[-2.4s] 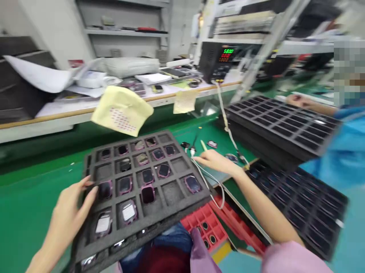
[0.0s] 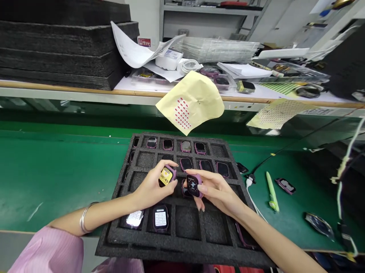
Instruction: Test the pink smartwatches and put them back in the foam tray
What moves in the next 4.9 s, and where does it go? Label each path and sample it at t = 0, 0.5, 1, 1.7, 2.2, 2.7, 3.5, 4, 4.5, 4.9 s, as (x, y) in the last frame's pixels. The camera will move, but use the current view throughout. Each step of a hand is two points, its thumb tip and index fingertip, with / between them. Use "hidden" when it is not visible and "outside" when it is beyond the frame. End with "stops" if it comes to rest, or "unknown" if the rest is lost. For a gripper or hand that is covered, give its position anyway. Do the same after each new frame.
pink smartwatch with yellow watch face: (167, 176) (165, 173) (165, 176) (167, 174) (170, 178) (166, 178) (165, 186) stops
pink smartwatch: (194, 185) (192, 184) (193, 185) (192, 183) (193, 183) (189, 179) (190, 191) (192, 189) stops
left hand: (175, 181)/(177, 168) (173, 180)/(176, 168) (173, 181)/(176, 169) (177, 184)/(174, 163) (172, 183)/(176, 165) (176, 188)/(175, 170) (171, 193)/(179, 176) (172, 194)/(179, 178) (172, 191)/(178, 176) (172, 191)/(179, 175)
right hand: (198, 185)/(185, 170) (195, 185)/(185, 170) (197, 186)/(186, 169) (197, 182)/(185, 168) (194, 186)/(186, 165) (195, 186)/(186, 164) (192, 197)/(183, 181) (194, 195)/(185, 179) (194, 196)/(185, 179) (197, 195)/(188, 176)

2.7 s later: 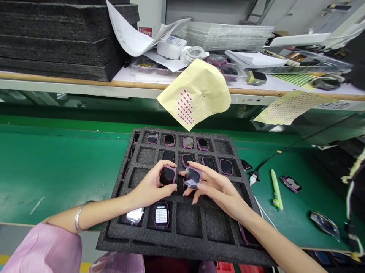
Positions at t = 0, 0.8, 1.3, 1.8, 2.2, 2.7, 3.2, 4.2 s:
pink smartwatch with yellow watch face: (168, 176) (166, 184) (166, 185) (166, 182) (165, 184) (166, 182) (171, 177) (172, 179)
pink smartwatch: (192, 177) (193, 190) (195, 188) (195, 189) (198, 188) (198, 191) (193, 180) (195, 184)
left hand: (177, 186)/(176, 167) (173, 191)/(181, 174) (173, 192)/(181, 176) (173, 189)/(180, 174) (174, 189)/(181, 172) (175, 188)/(179, 174) (173, 179)/(177, 166) (178, 181)/(180, 169)
right hand: (198, 185)/(189, 162) (195, 196)/(185, 179) (196, 194)/(187, 177) (197, 195)/(188, 177) (201, 195)/(191, 175) (201, 196)/(191, 177) (197, 181)/(187, 163) (193, 196)/(186, 167)

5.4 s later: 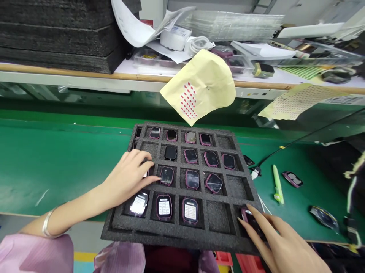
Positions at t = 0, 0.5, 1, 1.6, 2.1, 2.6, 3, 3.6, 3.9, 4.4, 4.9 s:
pink smartwatch: (167, 176) (170, 176) (172, 162) (174, 170) (172, 172) (173, 174) (174, 175) (173, 175) (172, 177) (176, 170) (177, 170)
pink smartwatch: (251, 219) (245, 222) (253, 187) (195, 172) (203, 179) (206, 180) (205, 180) (207, 182) (215, 186) (203, 177) (206, 171)
left hand: (158, 177)/(154, 168) (176, 177)/(173, 178) (183, 167)/(184, 155) (181, 176)/(180, 149) (181, 177)/(183, 152) (180, 179)/(183, 172) (179, 180)/(182, 172) (180, 180)/(182, 174) (178, 181)/(180, 174) (184, 179)/(184, 161) (177, 174)/(185, 159)
right hand: (259, 233)/(239, 217) (244, 223)/(245, 210) (255, 185)/(248, 171) (201, 172)/(190, 153) (212, 182)/(197, 162) (211, 185)/(197, 166) (209, 187)/(198, 167) (211, 189)/(198, 169) (221, 195)/(206, 173) (208, 177)/(194, 161) (207, 175)/(197, 154)

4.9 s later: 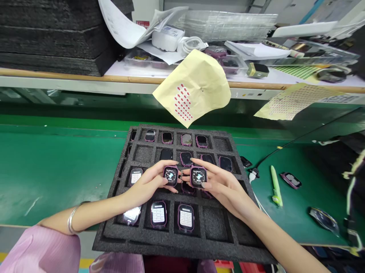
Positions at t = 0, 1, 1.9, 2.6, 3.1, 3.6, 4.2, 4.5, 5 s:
pink smartwatch: (198, 177) (210, 209) (218, 223) stops
pink smartwatch: (206, 193) (206, 193) (213, 175) (199, 182) (200, 180) (199, 184) (201, 185) (200, 184) (207, 187)
left hand: (170, 179)/(179, 163) (172, 185)/(179, 169) (176, 186)/(179, 180) (176, 183)/(177, 172) (173, 184)/(176, 176) (173, 184)/(176, 176) (171, 184)/(173, 177) (171, 182)/(173, 175) (172, 180)/(172, 173)
right hand: (200, 180)/(191, 157) (207, 224)/(196, 195) (203, 176)/(202, 172) (201, 184)/(187, 164) (202, 182)/(192, 163) (200, 190)/(191, 168) (201, 193)/(192, 172) (200, 189)/(191, 170) (209, 193)/(199, 172)

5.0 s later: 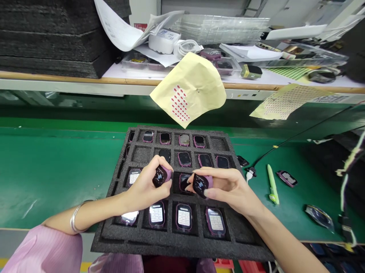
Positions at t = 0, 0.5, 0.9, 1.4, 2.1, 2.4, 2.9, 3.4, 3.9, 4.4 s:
pink smartwatch: (161, 177) (169, 172) (169, 174) (168, 174) (164, 176) (164, 178) (160, 174) (161, 178) stops
pink smartwatch: (202, 185) (194, 173) (194, 173) (195, 174) (197, 184) (198, 189) stops
pink smartwatch: (184, 183) (184, 183) (184, 183) (184, 183) (183, 181) (182, 184) (182, 175) (186, 179) stops
left hand: (170, 179)/(169, 173) (167, 177)/(176, 161) (169, 178)/(178, 163) (169, 179)/(178, 163) (172, 181)/(171, 171) (169, 184)/(171, 175) (168, 177)/(168, 167) (167, 182)/(167, 174) (171, 182)/(172, 173) (168, 183)/(169, 175)
right hand: (205, 191)/(195, 171) (196, 176)/(186, 157) (196, 175)/(187, 156) (192, 185)/(187, 155) (184, 181)/(181, 177) (181, 186)/(181, 185) (188, 169)/(178, 158) (193, 184)/(182, 165) stops

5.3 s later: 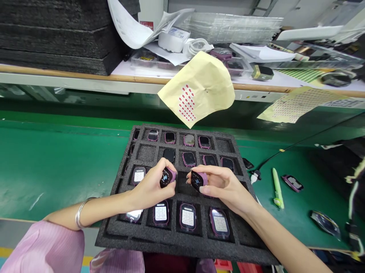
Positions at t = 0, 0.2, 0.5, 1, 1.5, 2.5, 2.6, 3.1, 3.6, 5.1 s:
pink smartwatch: (167, 177) (168, 177) (166, 176) (166, 177) (171, 171) (168, 169) (167, 168) (166, 169) (168, 169) (170, 175)
pink smartwatch: (198, 180) (197, 180) (199, 181) (198, 184) (197, 174) (197, 177) (191, 185) stops
pink smartwatch: (228, 164) (228, 164) (228, 164) (228, 164) (228, 164) (228, 164) (228, 164) (228, 164) (234, 162) (198, 173)
left hand: (172, 181)/(173, 174) (172, 181)/(173, 174) (173, 180)/(173, 172) (175, 178)/(173, 173) (172, 174)/(179, 161) (171, 175)/(177, 156) (170, 174)/(176, 155) (171, 178)/(176, 159) (177, 176)/(177, 159) (175, 179)/(177, 171)
right hand: (199, 189)/(192, 169) (199, 189)/(191, 170) (199, 189)/(192, 169) (200, 190)/(190, 171) (201, 177)/(191, 157) (192, 187)/(188, 162) (188, 195)/(182, 172) (229, 162)/(231, 158) (228, 157)/(227, 156) (202, 177)/(192, 160)

